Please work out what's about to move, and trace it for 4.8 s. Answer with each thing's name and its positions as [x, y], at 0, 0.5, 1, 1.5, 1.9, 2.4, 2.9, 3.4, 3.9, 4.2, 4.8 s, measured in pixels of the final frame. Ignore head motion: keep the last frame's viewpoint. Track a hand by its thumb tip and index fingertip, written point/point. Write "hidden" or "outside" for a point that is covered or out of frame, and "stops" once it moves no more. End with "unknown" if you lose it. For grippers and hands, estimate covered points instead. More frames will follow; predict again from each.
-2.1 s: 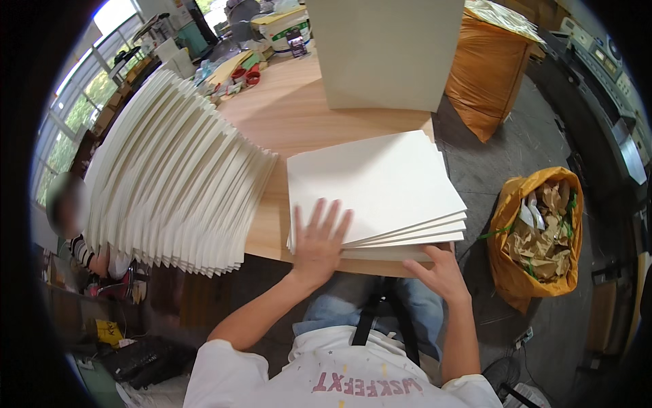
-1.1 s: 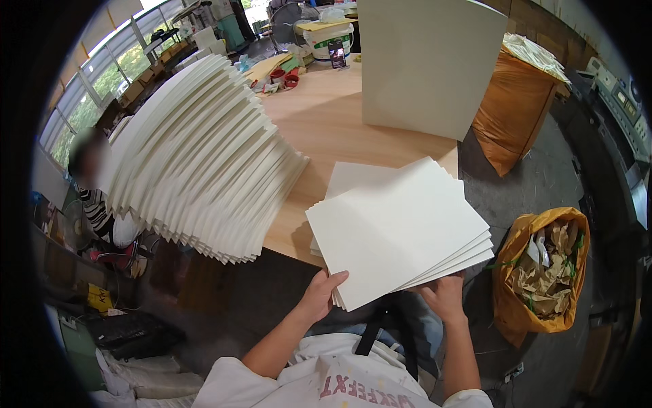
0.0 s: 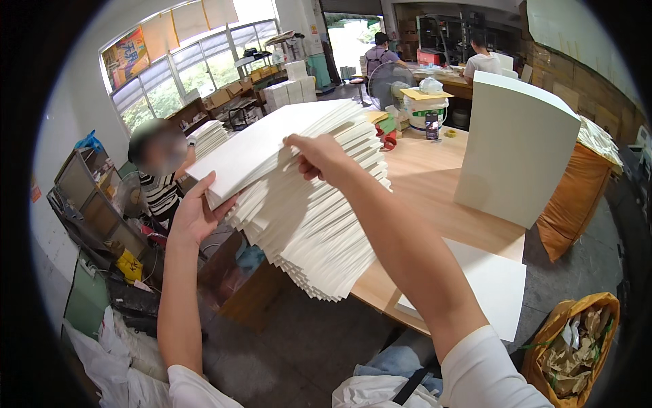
fanned batch of white paper sheets: [267, 146] [282, 126] stops
stack of white paper sheets: [487, 286] [487, 286] [487, 286] [483, 299] [484, 308] [500, 262] [493, 285] [490, 282] [486, 285] [485, 282] [479, 285]
left hand: [211, 170]/[221, 171] [201, 240]/[213, 231] [389, 285]/[388, 285] [396, 315]/[391, 314] [408, 311]/[406, 316] [411, 280]/[416, 263] [411, 281]/[411, 254] [416, 280]/[412, 261] [414, 284]/[415, 267] [412, 281]/[412, 263] [415, 285]/[417, 270]
right hand: [285, 141]/[298, 161] [469, 314]/[468, 328] [519, 320]/[511, 323] [516, 328]/[509, 331] [514, 322]/[508, 323] [527, 303]/[531, 291] [510, 322]/[531, 295] [510, 323]/[519, 299] [506, 317]/[515, 301] [507, 314]/[515, 302] [502, 328]/[510, 315]

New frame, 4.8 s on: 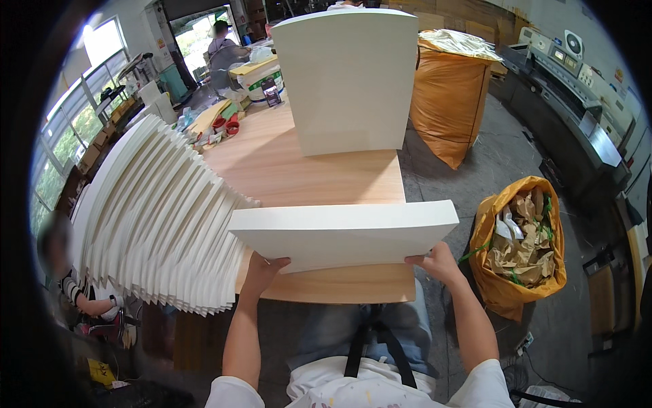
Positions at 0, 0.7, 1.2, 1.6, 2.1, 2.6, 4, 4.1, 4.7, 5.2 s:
left hand: [288, 261]/[284, 245] [295, 255]/[293, 256] [324, 249]/[321, 248] [358, 266]/[358, 263] [356, 261]/[364, 249] [364, 278]/[365, 250] [364, 276]/[367, 251] [364, 274]/[367, 250] [365, 275]/[368, 250] [367, 279]/[377, 255]
right hand: [406, 262]/[410, 244] [407, 260]/[411, 262] [399, 252]/[407, 256] [422, 245]/[428, 261] [399, 242]/[413, 255] [404, 226]/[407, 241] [403, 222]/[410, 242] [403, 223]/[408, 242] [411, 223]/[410, 243] [376, 287]/[376, 274]

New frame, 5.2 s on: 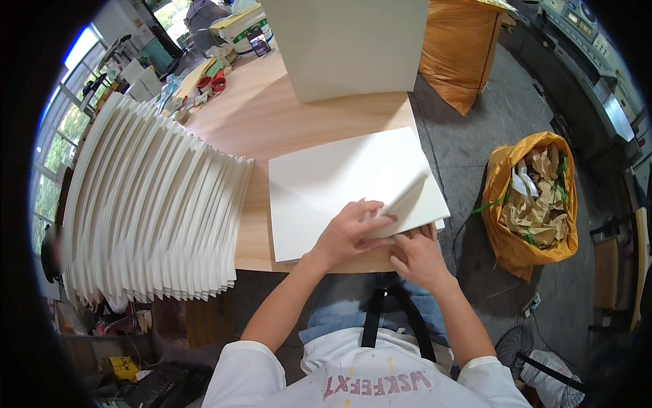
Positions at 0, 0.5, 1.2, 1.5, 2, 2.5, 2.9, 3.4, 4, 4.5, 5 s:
left hand: [383, 243]/[395, 217] [385, 238]/[390, 216] [384, 235]/[389, 208] [378, 224]/[398, 209] [378, 225]/[395, 212] [388, 245]/[394, 212] [380, 229]/[391, 207] [385, 238]/[390, 215] [382, 233]/[390, 216] [376, 221]/[390, 207] [384, 238]/[392, 212]
right hand: [393, 252]/[393, 237] [392, 255]/[392, 234] [441, 224]/[451, 232] [431, 207]/[444, 222] [429, 203]/[443, 221] [428, 186]/[431, 207] [423, 185]/[427, 208] [425, 181]/[430, 204] [424, 180]/[430, 203] [422, 185]/[427, 206] [444, 194]/[444, 214]

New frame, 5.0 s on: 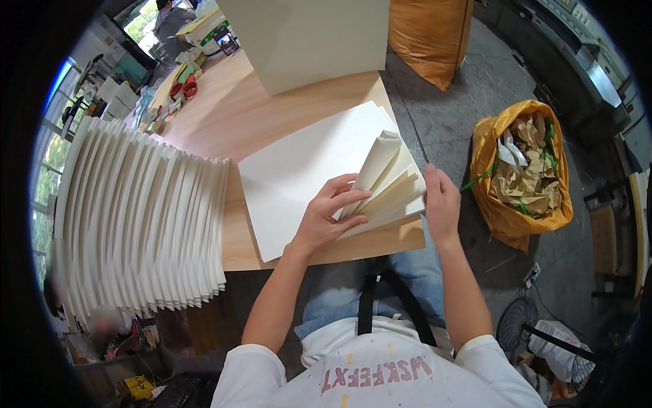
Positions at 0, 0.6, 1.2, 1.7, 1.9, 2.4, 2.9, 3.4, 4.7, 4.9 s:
left hand: [366, 222]/[371, 195] [370, 224]/[377, 194] [379, 216]/[373, 194] [372, 202]/[386, 176] [370, 201]/[390, 184] [376, 216]/[384, 191] [366, 205]/[383, 184] [375, 217]/[382, 191] [371, 212]/[381, 194] [376, 216]/[382, 193]
right hand: [423, 170]/[426, 191] [384, 237]/[379, 220] [402, 222]/[401, 208] [409, 184]/[424, 194] [405, 174]/[414, 188] [405, 168]/[407, 185] [397, 171]/[407, 192] [403, 164]/[407, 186] stops

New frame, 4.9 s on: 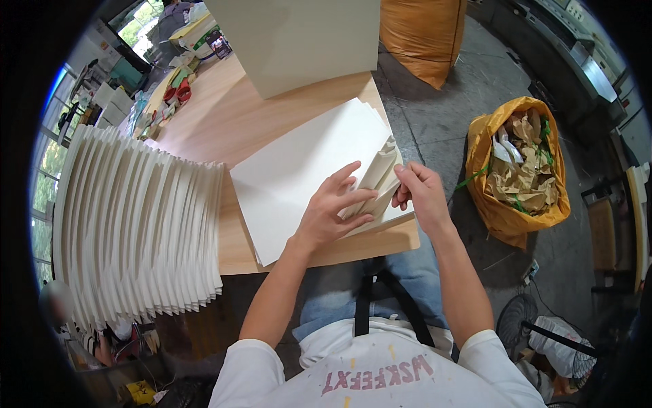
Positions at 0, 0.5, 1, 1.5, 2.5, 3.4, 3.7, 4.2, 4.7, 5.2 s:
left hand: [371, 218]/[376, 195] [375, 223]/[398, 204] [374, 214]/[378, 184] [365, 206]/[385, 187] [373, 218]/[381, 194] [374, 221]/[383, 198] [374, 218]/[384, 196] [375, 218]/[384, 194] [362, 207]/[383, 194] [372, 219]/[381, 197]
right hand: [398, 167]/[402, 187] [387, 235]/[379, 221] [400, 221]/[396, 207] [401, 189]/[415, 200] [404, 176]/[408, 195] [403, 176]/[405, 197] [408, 178]/[409, 199] [410, 188]/[413, 201] [402, 181]/[409, 200] [405, 177]/[408, 197]

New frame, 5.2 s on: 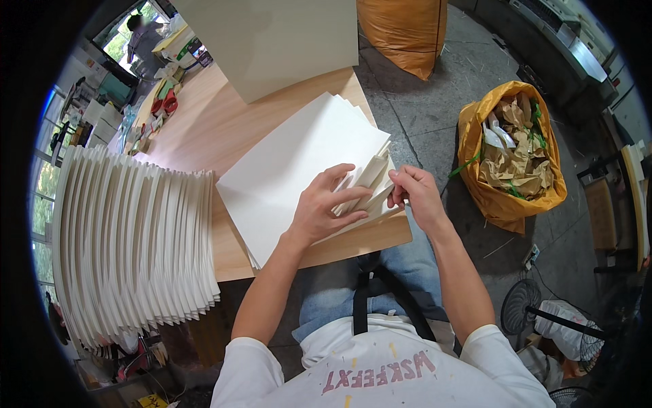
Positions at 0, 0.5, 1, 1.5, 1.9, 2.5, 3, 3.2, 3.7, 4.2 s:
stack of white paper sheets: [305, 173] [305, 172] [302, 174] [245, 175] stops
fanned batch of white paper sheets: hidden hidden hidden [310, 172] [316, 182] [327, 199] [307, 193] [234, 173] hidden [48, 251]
left hand: [362, 215]/[369, 192] [356, 209]/[369, 194] [363, 214]/[371, 194] [331, 221]/[336, 191] [312, 257]/[308, 247] [275, 278]/[296, 269] [283, 267]/[281, 244] [192, 296]/[193, 260] unknown
right hand: [392, 170]/[397, 190] [391, 170]/[397, 190] [398, 193]/[405, 199] [366, 232]/[373, 210] [372, 231]/[368, 212] [371, 236]/[368, 213] [370, 229]/[368, 209] [371, 219]/[364, 197] [371, 218]/[363, 194] [372, 224]/[365, 198]

